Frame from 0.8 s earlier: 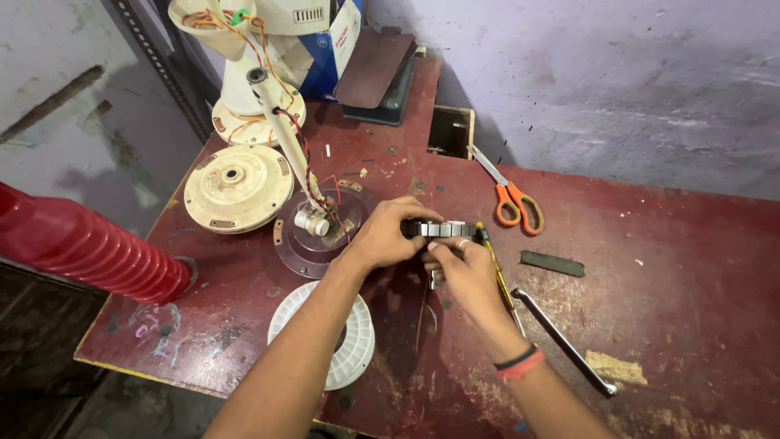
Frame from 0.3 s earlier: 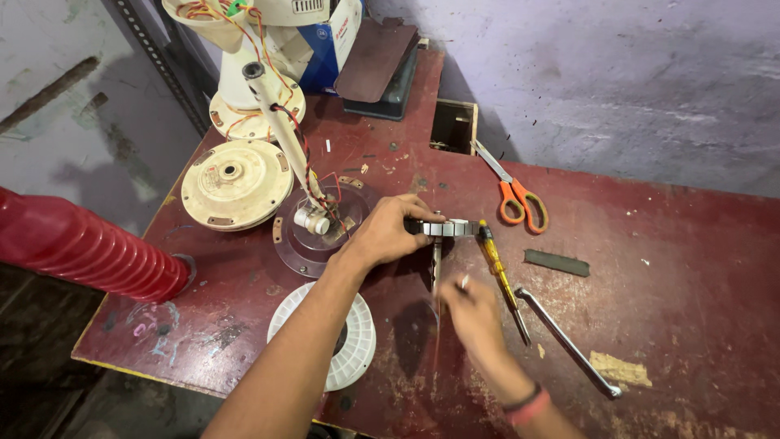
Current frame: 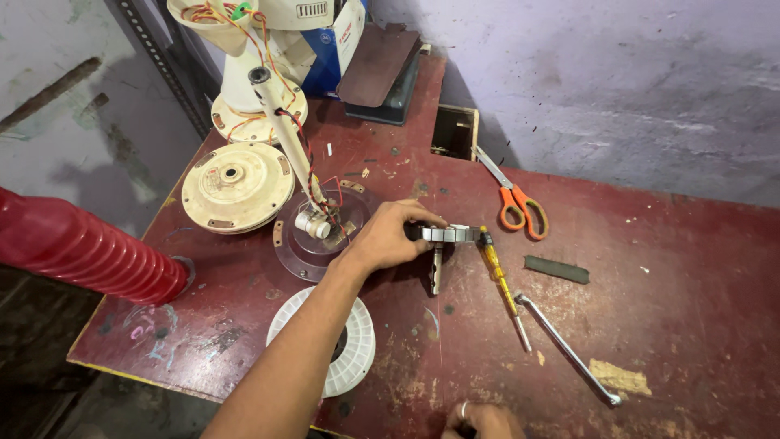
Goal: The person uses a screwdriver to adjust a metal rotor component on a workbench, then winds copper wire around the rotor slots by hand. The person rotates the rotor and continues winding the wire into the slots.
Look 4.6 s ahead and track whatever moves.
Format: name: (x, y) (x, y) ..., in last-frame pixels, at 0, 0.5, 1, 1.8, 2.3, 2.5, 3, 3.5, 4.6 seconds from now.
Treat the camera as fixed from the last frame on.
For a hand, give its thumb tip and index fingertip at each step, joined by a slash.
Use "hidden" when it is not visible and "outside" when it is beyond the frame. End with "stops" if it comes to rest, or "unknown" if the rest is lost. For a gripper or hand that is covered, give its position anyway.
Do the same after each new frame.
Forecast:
thin copper wire: (440, 332) (419, 313) (429, 313) (461, 284) (439, 337) (448, 335) (448, 289) (455, 300) hidden
right hand: (451, 429)/(451, 431) (425, 302)/(435, 281) (440, 252)/(429, 244) (479, 326)/(469, 315) (461, 276)/(451, 270) (442, 254)/(437, 257) (465, 315)/(462, 322) (484, 346)/(472, 346) outside

